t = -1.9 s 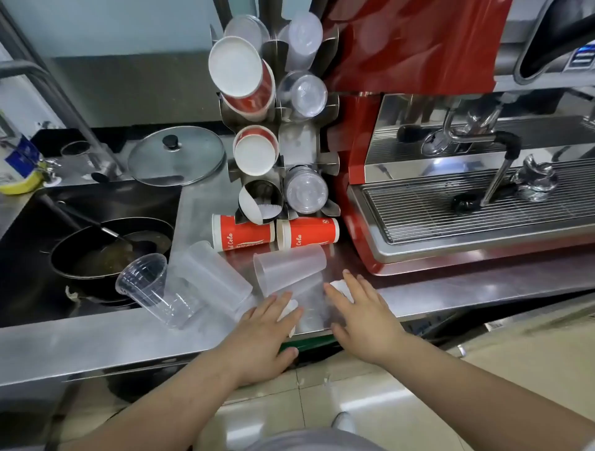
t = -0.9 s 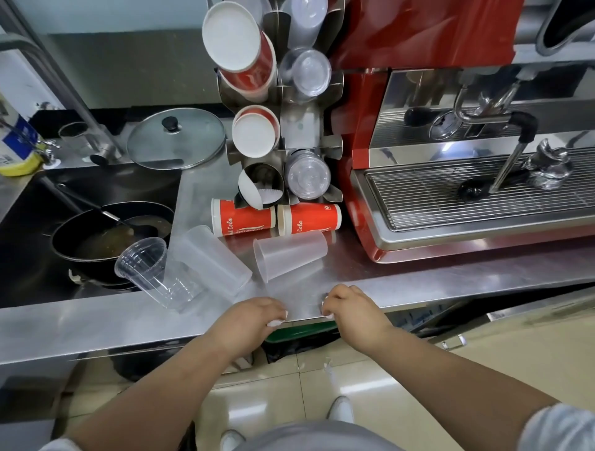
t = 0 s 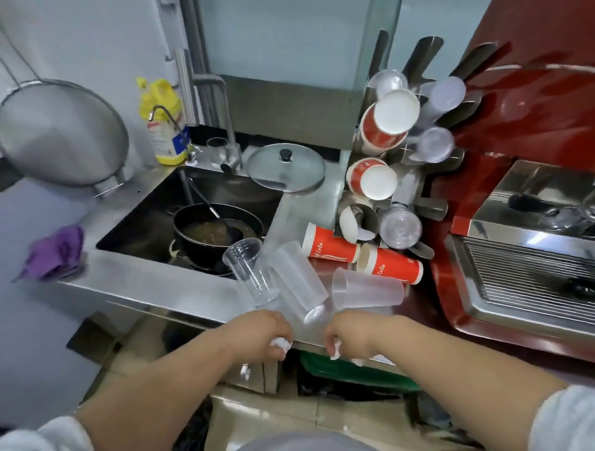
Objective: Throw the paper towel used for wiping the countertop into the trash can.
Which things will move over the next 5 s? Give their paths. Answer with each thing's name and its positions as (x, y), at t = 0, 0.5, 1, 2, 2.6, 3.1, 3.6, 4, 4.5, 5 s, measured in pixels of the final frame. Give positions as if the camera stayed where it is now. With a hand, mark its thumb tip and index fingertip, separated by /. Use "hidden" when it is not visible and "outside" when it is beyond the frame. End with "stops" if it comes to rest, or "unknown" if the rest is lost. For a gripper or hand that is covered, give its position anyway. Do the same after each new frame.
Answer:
crumpled white paper towel: (281, 345) (159, 388) (101, 422) (151, 430) (164, 431) (166, 431) (170, 422) (170, 422) (170, 422) hidden
crumpled white paper towel: (337, 351) (233, 364) (163, 382) (171, 404) (179, 414) (185, 416) (180, 420) (180, 420) (180, 420) hidden
left hand: (284, 351)/(291, 340) (164, 387)/(172, 378) (100, 423)/(111, 412) (151, 431)/(154, 424) (158, 434)/(161, 428) (161, 438)/(164, 432) (143, 445)/(146, 448) outside (180, 422)/(183, 418) (254, 368)/(263, 356)
right hand: (348, 347)/(332, 355) (235, 359)/(225, 366) (153, 380)/(147, 387) (167, 403)/(159, 401) (178, 411)/(170, 409) (179, 413)/(171, 411) (174, 419)/(171, 419) (178, 438)/(181, 436) (218, 394)/(215, 385) (289, 356)/(287, 351)

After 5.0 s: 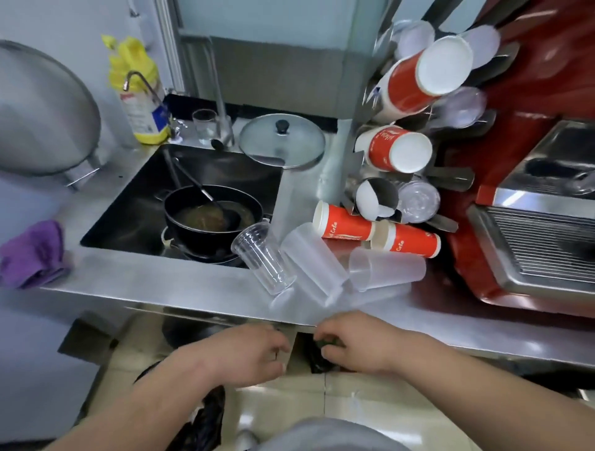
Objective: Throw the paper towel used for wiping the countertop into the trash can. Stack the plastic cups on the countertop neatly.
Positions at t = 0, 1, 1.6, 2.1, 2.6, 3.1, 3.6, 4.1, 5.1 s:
frosted plastic cup: (387, 269) (396, 267) (412, 285) (437, 293) (445, 296) stops
frosted plastic cup: (314, 259) (314, 259) (314, 259) (314, 259) (314, 259) (326, 269) (328, 272) (328, 265) (346, 254)
left hand: (286, 363)/(291, 349) (392, 272)/(392, 244) (409, 312)/(404, 265) (438, 322)/(424, 280) (435, 323)/(428, 288) (318, 261)/(338, 241) (314, 274)/(343, 255) (316, 271)/(345, 244) (327, 269)/(340, 251)
right hand: (322, 348)/(316, 341) (413, 265)/(415, 247) (430, 288)/(428, 259) (458, 313)/(451, 285) (474, 301)/(454, 297) (349, 276)/(349, 251) (330, 286)/(341, 265) (335, 285)/(346, 261) (355, 249)/(353, 226)

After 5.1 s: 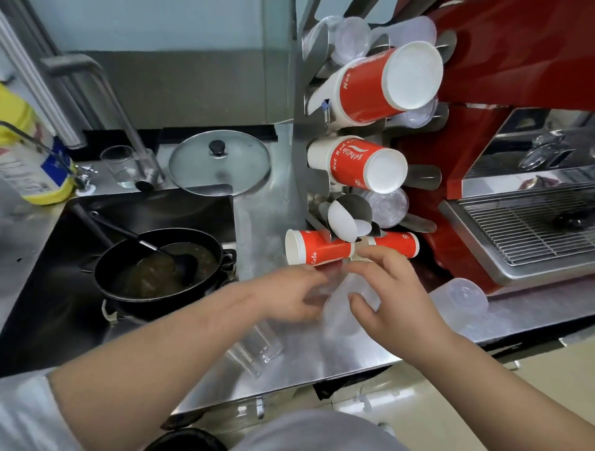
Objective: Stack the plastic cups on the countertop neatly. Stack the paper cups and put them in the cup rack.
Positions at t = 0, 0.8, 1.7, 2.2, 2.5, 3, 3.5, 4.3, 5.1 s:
clear plastic cup: (255, 346) (258, 343) (260, 338) (254, 361) (255, 359) (259, 351) stops
red paper cup: (318, 247) (318, 247) (318, 247) (318, 247) (318, 247) (318, 247) (304, 250) (310, 253) (267, 254)
left hand: (323, 314)/(329, 285) (236, 349)/(267, 306) (268, 375)/(265, 300) (265, 390)/(258, 329) (260, 386)/(255, 326) (247, 382)/(239, 319) (266, 267)/(261, 214) (293, 274)/(291, 232) (263, 271)/(268, 232)
right hand: (354, 293)/(344, 266) (268, 357)/(267, 310) (262, 353)/(250, 295) (257, 376)/(236, 318) (254, 374)/(235, 317) (253, 374)/(233, 309) (300, 267)/(299, 246) (298, 269)/(295, 236) (271, 266)/(273, 228)

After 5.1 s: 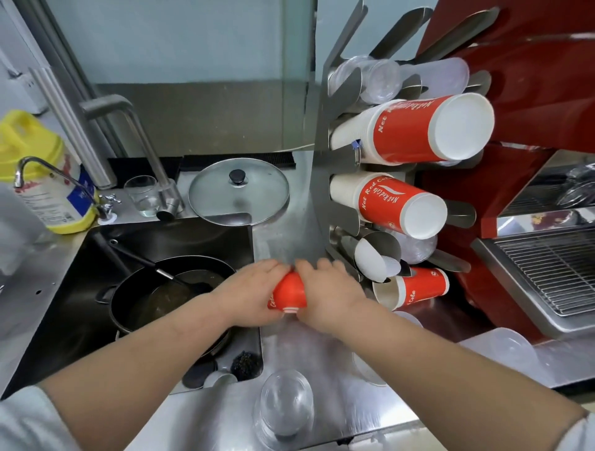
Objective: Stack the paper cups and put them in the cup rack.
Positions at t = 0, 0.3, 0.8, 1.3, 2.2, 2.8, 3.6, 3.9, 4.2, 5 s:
red paper cup: (288, 291) (279, 253) (282, 266) (283, 266) (288, 265) stops
red paper cup: (412, 287) (412, 287) (412, 287) (412, 287) (412, 287) (428, 289) (407, 292) (411, 295) (410, 302) (424, 306)
left hand: (286, 311)/(290, 268) (291, 280)/(286, 241) (285, 283)/(282, 251) (282, 280)/(277, 247) (375, 303)/(372, 286) (449, 314)/(447, 288) (449, 332)/(423, 295) (441, 314)/(419, 296) (428, 325)/(413, 299) (440, 330)/(430, 282)
right hand: (296, 308)/(298, 266) (283, 248)/(279, 205) (286, 259)/(283, 240) (287, 264)/(285, 234) (442, 287)/(434, 284) (462, 299)/(461, 291) (435, 312)/(419, 284) (432, 316)/(425, 292) (445, 324)/(429, 294) (450, 294)/(455, 286)

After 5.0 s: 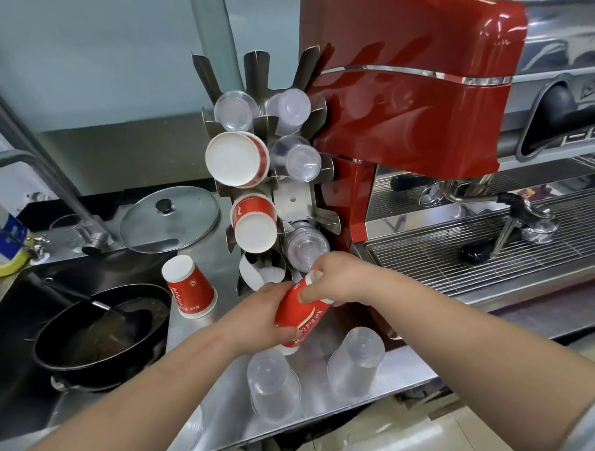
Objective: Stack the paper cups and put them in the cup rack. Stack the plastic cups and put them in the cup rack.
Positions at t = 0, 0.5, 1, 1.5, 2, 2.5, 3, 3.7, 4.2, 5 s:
red paper cup: (300, 312) (253, 323) (212, 328) (157, 285) (165, 254) (184, 288) (185, 289) (190, 287) stops
left hand: (300, 333)/(303, 288) (251, 347)/(251, 321) (210, 347)/(213, 307) (176, 312)/(157, 260) (177, 279)/(168, 237) (192, 309)/(184, 275) (190, 311)/(187, 282) (164, 303)/(166, 295) (166, 335)/(177, 324) (259, 411)/(256, 337)
right hand: (299, 299)/(314, 291) (244, 333)/(246, 294) (193, 338)/(189, 302) (134, 289)/(122, 240) (147, 249)/(143, 213) (169, 283)/(167, 255) (173, 282)/(170, 259) (172, 271)/(173, 250) (184, 304)/(184, 288) (266, 396)/(257, 329)

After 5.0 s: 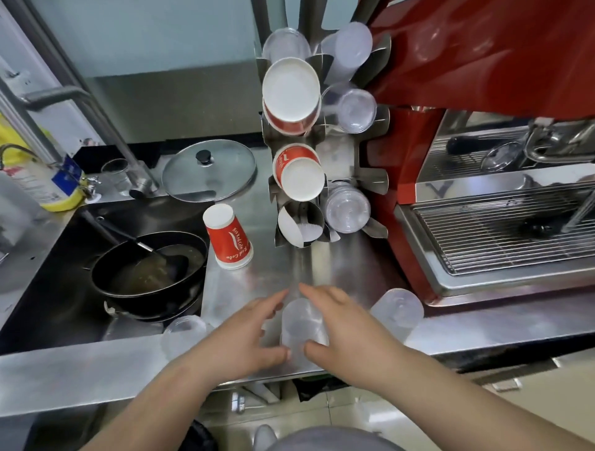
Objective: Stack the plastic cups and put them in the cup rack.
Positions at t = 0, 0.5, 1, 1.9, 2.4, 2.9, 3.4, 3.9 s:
frosted plastic cup: (395, 315) (395, 315) (395, 315) (395, 315) (382, 341) (379, 340) (381, 353) (385, 326)
frosted plastic cup: (303, 327) (300, 338) (351, 301) (404, 307) (391, 327) (387, 329) (390, 348) (397, 327)
left hand: (291, 352)/(292, 286) (301, 370)/(306, 341) (356, 339)/(351, 273) (405, 335)/(416, 283) (389, 352)/(403, 301) (389, 361)/(384, 303) (383, 372)/(383, 321) (382, 345)/(395, 294)
right hand: (301, 339)/(296, 277) (299, 354)/(295, 302) (359, 326)/(358, 257) (435, 325)/(434, 273) (414, 341)/(411, 298) (401, 347)/(410, 288) (397, 369)/(404, 313) (408, 356)/(417, 294)

